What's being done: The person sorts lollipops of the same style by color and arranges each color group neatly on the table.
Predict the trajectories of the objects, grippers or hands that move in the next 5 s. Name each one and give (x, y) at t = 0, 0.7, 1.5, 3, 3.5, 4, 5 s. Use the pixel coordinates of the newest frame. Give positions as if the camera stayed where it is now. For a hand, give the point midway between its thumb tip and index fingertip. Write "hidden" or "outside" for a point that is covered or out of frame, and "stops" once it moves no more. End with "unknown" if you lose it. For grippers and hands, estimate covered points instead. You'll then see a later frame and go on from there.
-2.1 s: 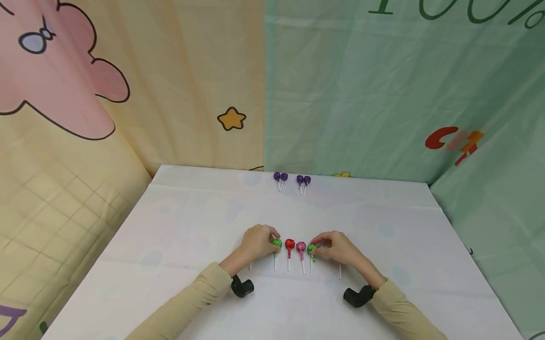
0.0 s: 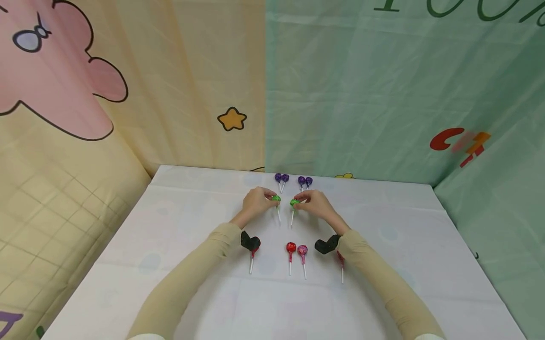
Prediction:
green lollipop: (294, 204) (288, 195) stops
left hand: (276, 200) (276, 194) (276, 195) (265, 207) (261, 220) (259, 237) (255, 250)
right hand: (292, 203) (286, 193) (284, 195) (298, 209) (301, 225) (297, 242) (288, 249)

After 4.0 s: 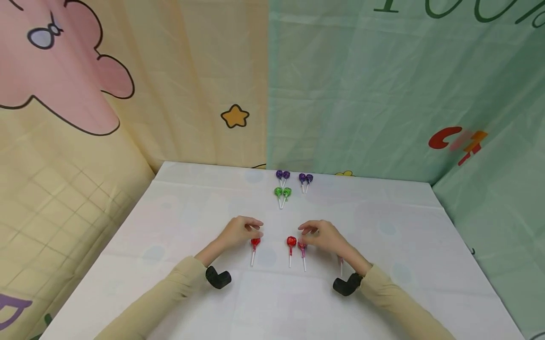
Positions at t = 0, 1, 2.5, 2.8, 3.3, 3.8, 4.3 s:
red lollipop: (255, 244) (256, 243) (257, 241) (256, 235) (265, 225) (274, 217) (277, 210)
red lollipop: (291, 245) (291, 243) (290, 242) (291, 236) (291, 226) (290, 215) (288, 210)
left hand: (260, 231) (257, 243) (257, 243) (257, 235) (265, 225) (275, 217) (276, 209)
right hand: (297, 237) (289, 243) (288, 242) (289, 236) (290, 225) (289, 213) (287, 209)

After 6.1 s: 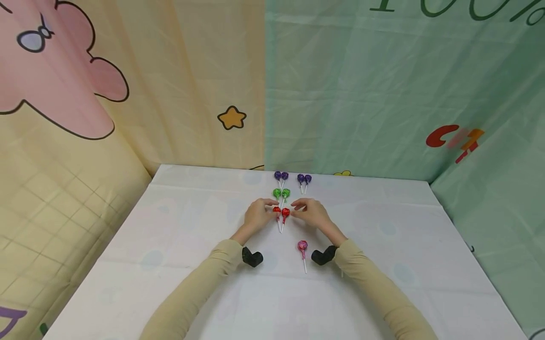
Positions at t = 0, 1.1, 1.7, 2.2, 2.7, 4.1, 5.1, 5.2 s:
pink lollipop: (341, 251) (341, 251) (341, 251) (341, 251) (341, 251) (341, 252) (329, 251) (326, 251)
left hand: (277, 209) (305, 234) (307, 250) (305, 248) (305, 248) (306, 248) (300, 252) (298, 253)
right hand: (289, 210) (326, 224) (334, 244) (337, 251) (337, 251) (337, 252) (327, 251) (323, 252)

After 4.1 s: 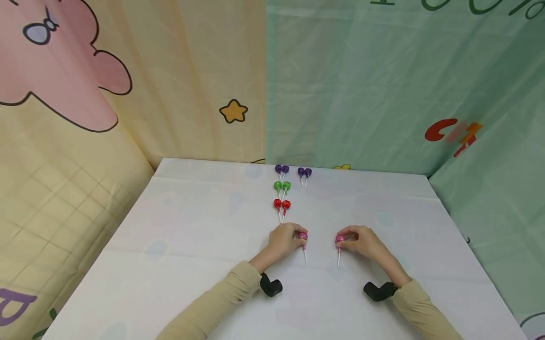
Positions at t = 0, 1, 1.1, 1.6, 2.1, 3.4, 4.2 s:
pink lollipop: (303, 239) (299, 242) (297, 243) (284, 238) (276, 228) stops
pink lollipop: (340, 242) (328, 241) (325, 241) (311, 235) (297, 227) (286, 225) (286, 226)
left hand: (306, 239) (300, 242) (298, 243) (284, 237) (276, 227) stops
right hand: (336, 242) (326, 242) (323, 242) (307, 236) (293, 226) (285, 225) (287, 226)

